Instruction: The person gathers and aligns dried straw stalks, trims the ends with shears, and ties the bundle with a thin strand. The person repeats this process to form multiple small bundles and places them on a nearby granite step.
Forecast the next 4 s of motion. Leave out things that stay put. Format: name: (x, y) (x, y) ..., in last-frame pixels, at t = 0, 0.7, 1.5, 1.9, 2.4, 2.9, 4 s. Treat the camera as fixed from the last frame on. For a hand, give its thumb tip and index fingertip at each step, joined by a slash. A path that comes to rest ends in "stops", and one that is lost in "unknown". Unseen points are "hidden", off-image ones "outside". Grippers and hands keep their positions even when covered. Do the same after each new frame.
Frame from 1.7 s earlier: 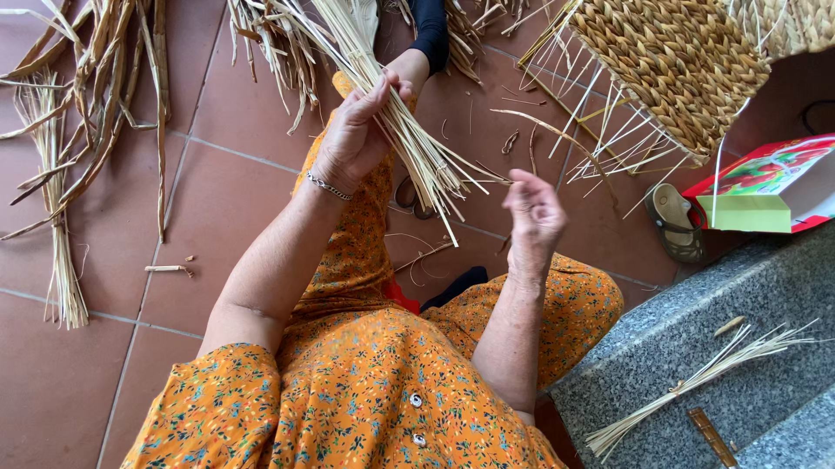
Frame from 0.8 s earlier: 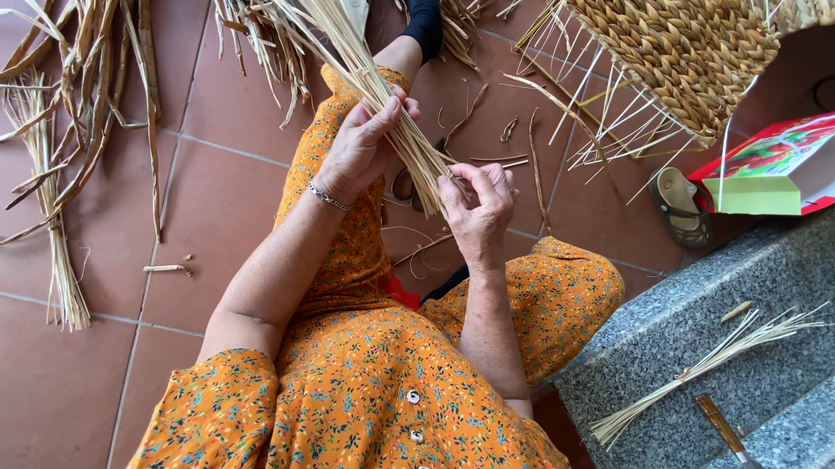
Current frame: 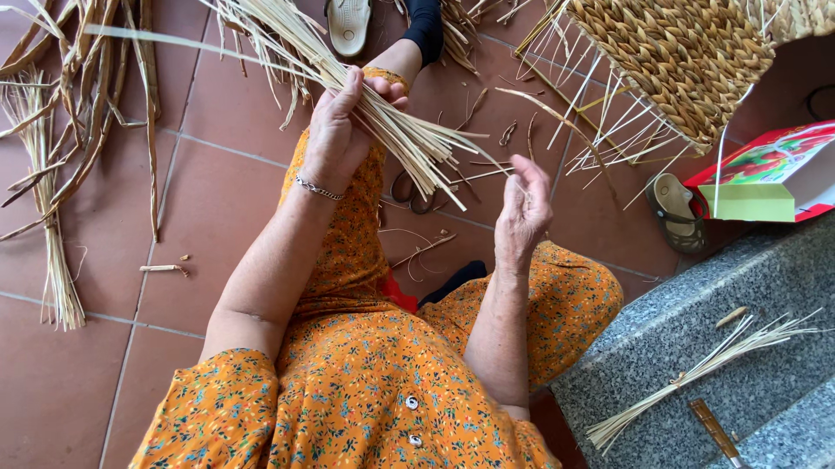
bundle of pale straw stalks: (346, 85) (344, 80) (384, 86) (398, 86) (432, 76) (553, 134) (516, 141)
left hand: (351, 69)/(368, 82) (361, 73)/(365, 65) (418, 92)/(409, 67) (432, 107)/(428, 80) (455, 141)/(462, 131) (453, 205)/(469, 220) (442, 206)/(446, 222)
right hand: (515, 176)/(519, 160) (461, 179)/(461, 165) (518, 174)/(469, 136) (502, 173)/(459, 139) (474, 162)/(446, 148) (528, 144)/(533, 108) (504, 167)/(514, 153)

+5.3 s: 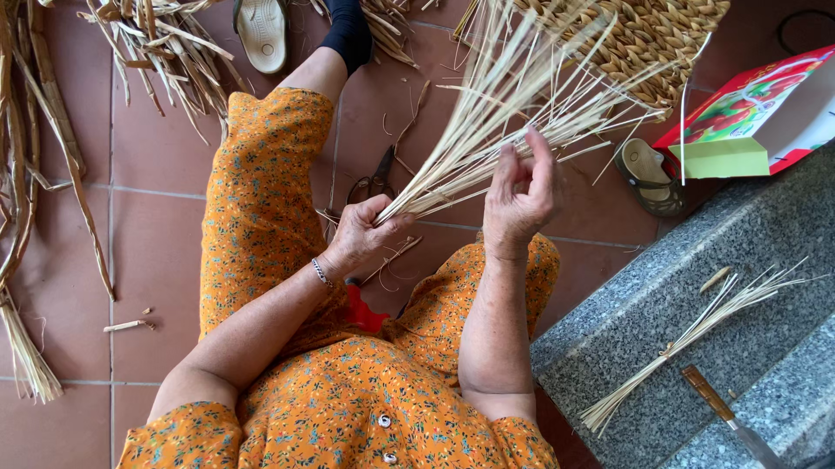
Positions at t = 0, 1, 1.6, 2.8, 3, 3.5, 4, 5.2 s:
bundle of pale straw stalks: (483, 130) (458, 120) (453, 110) (458, 121) (442, 112) (402, 90) (407, 79) (376, 72)
left hand: (410, 221)/(396, 224) (402, 213)/(402, 216) (399, 203)/(405, 202) (395, 204)/(392, 210) (386, 199)/(387, 206) (370, 180)/(372, 187) (371, 184)/(375, 190) (365, 179)/(360, 187)
right hand: (507, 147)/(526, 136) (612, 188)/(622, 183) (739, 258)/(742, 247) (598, 171)/(590, 172) (640, 188)/(629, 190) (800, 344)/(780, 320) (589, 141)/(607, 135) (506, 118)/(520, 104)

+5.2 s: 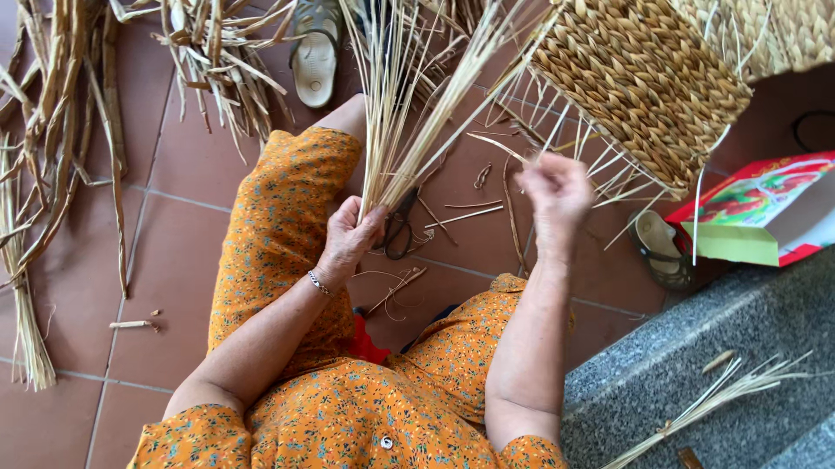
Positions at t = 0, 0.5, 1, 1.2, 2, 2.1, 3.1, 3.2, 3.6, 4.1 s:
bundle of pale straw stalks: (407, 111) (450, 125) (432, 119) (437, 121) (425, 139) (429, 139) (450, 134) (453, 131) (461, 134) (460, 135)
left hand: (381, 208)/(375, 215) (405, 223)/(391, 226) (397, 214)/(403, 229) (402, 218)/(407, 226) (402, 224)/(413, 235) (404, 227)/(413, 235) (409, 217)/(411, 229) (410, 224)/(413, 227) (402, 217)/(409, 234) (405, 218)/(403, 238)
right hand: (525, 170)/(541, 160) (453, 170)/(457, 165) (476, 163)/(470, 165) (564, 160)/(559, 160) (487, 164)/(485, 166) (482, 164)/(481, 165) (439, 186)/(443, 176) (436, 184)/(445, 173) (447, 184)/(450, 184) (455, 188)/(457, 177)

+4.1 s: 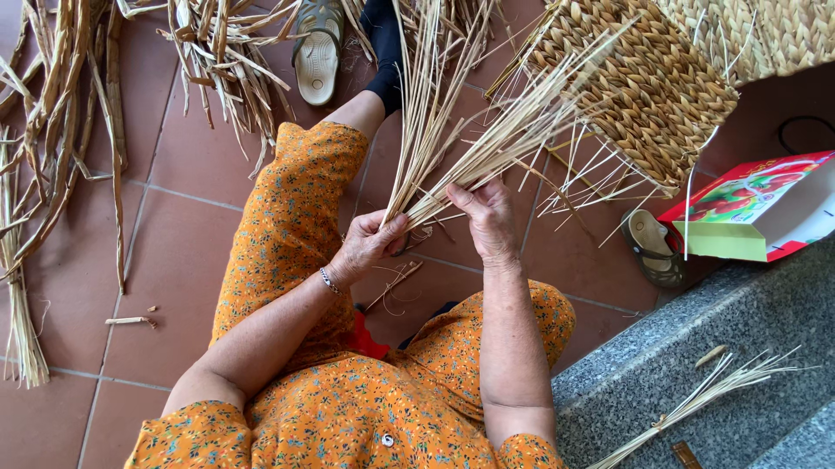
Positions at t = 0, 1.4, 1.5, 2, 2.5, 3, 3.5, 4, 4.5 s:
bundle of pale straw stalks: (457, 137) (382, 142) (383, 147) (345, 145) (399, 156) (412, 156) (424, 160) (448, 161) (558, 194)
thin straw strand: hidden (437, 197) (443, 204) (486, 204) (457, 202) (445, 200) (438, 204) hidden hidden
left hand: (402, 219)/(400, 238) (398, 215)/(410, 218) (397, 218)/(406, 220) (378, 203)/(381, 205) (410, 239)/(414, 242) (416, 228)/(426, 228) (407, 217)/(432, 235) (425, 233)/(422, 245) (458, 243)/(472, 203)
right hand: (452, 189)/(454, 179) (481, 168)/(482, 170) (498, 165)/(500, 167) (564, 164)/(564, 167) (514, 157)/(513, 160) (464, 180)/(446, 182) (433, 201)/(439, 200) (460, 196)/(474, 167) (486, 193)/(491, 198)

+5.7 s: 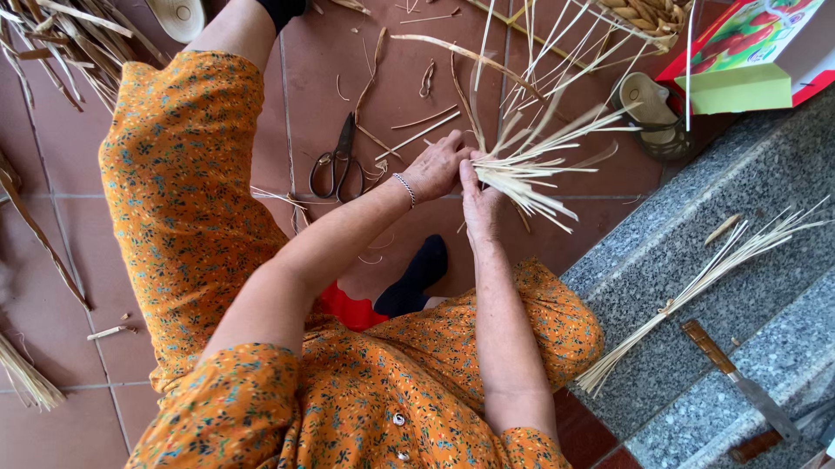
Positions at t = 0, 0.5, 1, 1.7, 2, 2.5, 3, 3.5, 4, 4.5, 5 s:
bundle of pale straw stalks: (515, 167) (535, 139) (503, 87) (451, 65) (460, 86) (430, 60) (453, 65) (471, 52) (449, 54) (294, 37) (285, 27)
thin straw strand: hidden (472, 213) (462, 190) (463, 105) (481, 122) (451, 129) (526, 103) (489, 137) (473, 133) (340, 22) (344, 50)
left hand: (476, 174)/(487, 153) (465, 152)/(480, 150) (438, 126)/(453, 152) (412, 119)/(430, 132) (420, 135)/(453, 138) (398, 108)/(429, 109) (407, 113)/(418, 135) (416, 111)/(419, 112) (407, 105)/(420, 102) (275, 9)/(303, 33) (271, 50)/(305, 54)
right hand: (468, 159)/(472, 151) (492, 144)/(482, 151) (450, 112)/(455, 108) (443, 126)/(444, 122) (482, 103)/(489, 107) (454, 139)/(456, 137) (620, 108)/(559, 93) (499, 104)/(451, 109) (454, 113)/(440, 100) (387, 137)/(386, 137) (362, 191)/(375, 173)

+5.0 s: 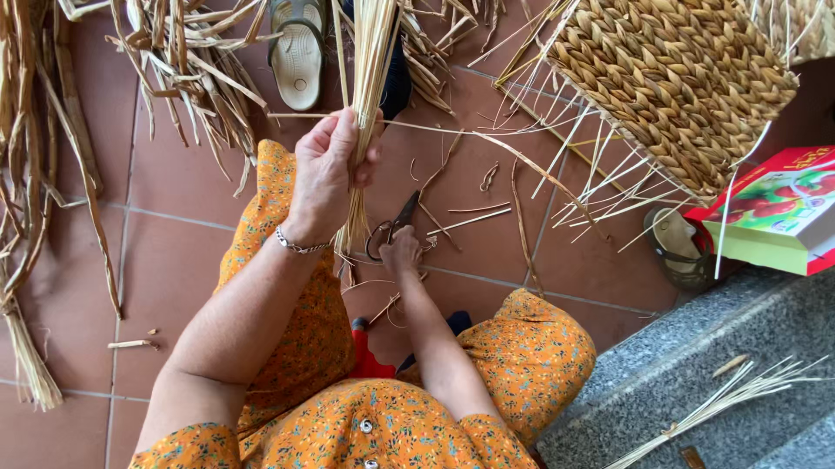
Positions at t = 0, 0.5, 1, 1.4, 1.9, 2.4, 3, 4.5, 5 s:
bundle of pale straw stalks: (365, 98) (386, 74) (422, 82) (408, 75) (491, 97) (543, 141) (483, 167) (512, 146) (534, 143)
dark metal shears: (397, 224) (470, 247) (516, 257) (476, 233) (450, 271) stops
thin straw strand: (411, 126) (431, 97) (438, 128) (419, 112) (453, 157) (499, 203) (404, 177) (437, 152) (460, 141)
left hand: (348, 114)/(375, 121) (371, 88)/(387, 98) (395, 106)/(408, 112) (386, 97)/(402, 112) (437, 140)/(450, 160) (462, 166)/(468, 171) (405, 181)/(415, 158) (441, 172)/(443, 166) (471, 163)/(470, 166)
right hand: (381, 236)/(397, 222) (472, 200)/(451, 179) (499, 197)/(481, 175) (459, 205)/(471, 204) (444, 197)/(469, 179) (479, 191)/(483, 183) (423, 173)/(429, 171) (461, 167)/(451, 163) (481, 182)/(478, 176)

